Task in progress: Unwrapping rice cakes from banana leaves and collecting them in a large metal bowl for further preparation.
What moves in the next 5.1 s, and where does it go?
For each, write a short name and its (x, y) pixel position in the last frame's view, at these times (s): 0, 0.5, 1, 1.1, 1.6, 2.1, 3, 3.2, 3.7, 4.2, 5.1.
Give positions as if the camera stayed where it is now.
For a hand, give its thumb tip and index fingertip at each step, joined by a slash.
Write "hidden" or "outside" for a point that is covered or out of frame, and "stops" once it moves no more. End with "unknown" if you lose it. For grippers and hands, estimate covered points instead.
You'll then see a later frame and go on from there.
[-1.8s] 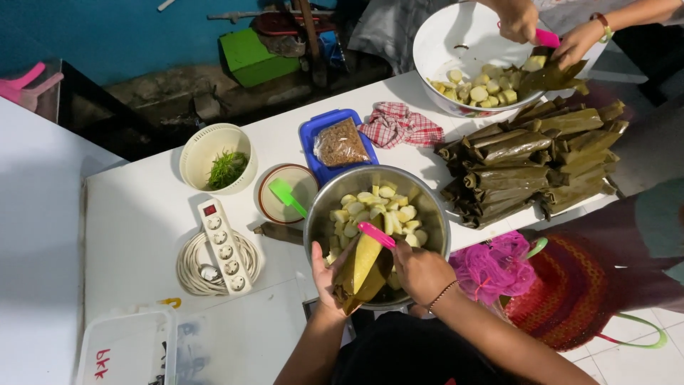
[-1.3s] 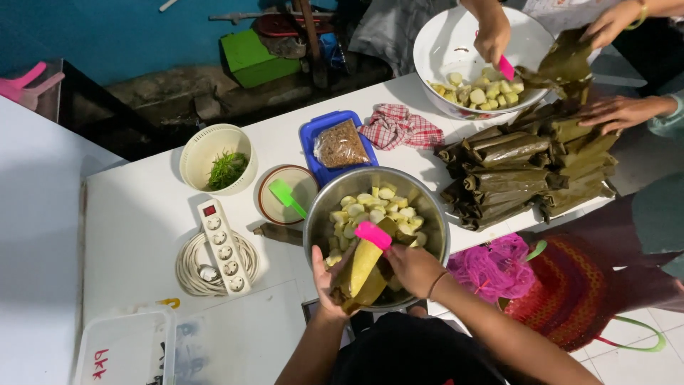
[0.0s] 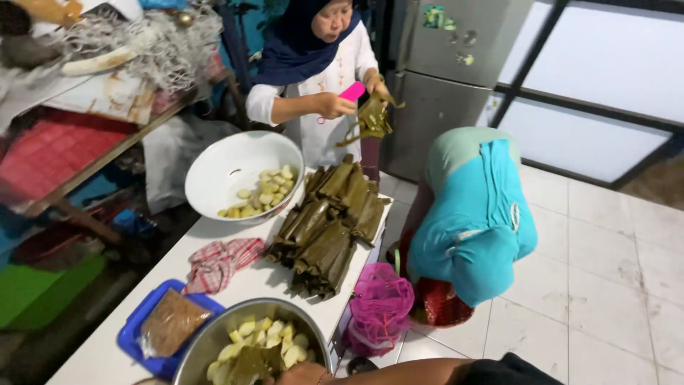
pink plastic spatula: hidden hidden (247, 352) (256, 353) (244, 384) outside (234, 381) (247, 355) (251, 365) (247, 383) outside

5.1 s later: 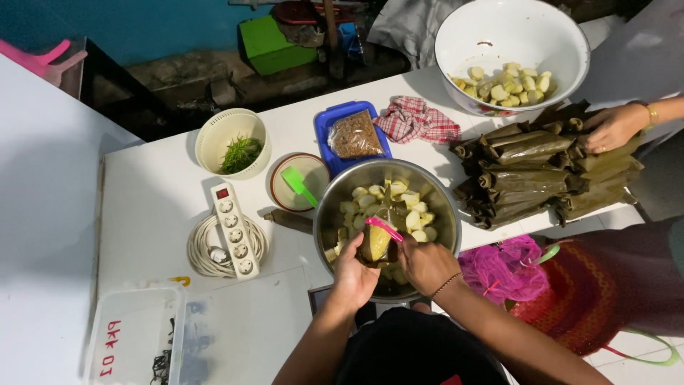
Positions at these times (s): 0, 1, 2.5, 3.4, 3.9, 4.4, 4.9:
pink plastic spatula: (385, 229) (409, 212) (404, 209) (379, 225) (397, 215) (411, 211) (425, 212)
rice cake in opened banana leaf: (377, 243) (375, 238) (379, 238) (380, 238) (387, 237) (380, 235) (363, 218)
left hand: (362, 229)/(370, 226) (354, 226)/(366, 224) (361, 222)/(373, 220) (361, 219)/(375, 220) (381, 227)/(388, 237) (381, 233)/(378, 237) (356, 204)/(354, 205)
right hand: (402, 254)/(409, 251) (414, 236)/(420, 243) (411, 236)/(411, 249) (395, 251)/(403, 249) (404, 232)/(406, 251) (415, 233)/(412, 247) (432, 231)/(430, 242)

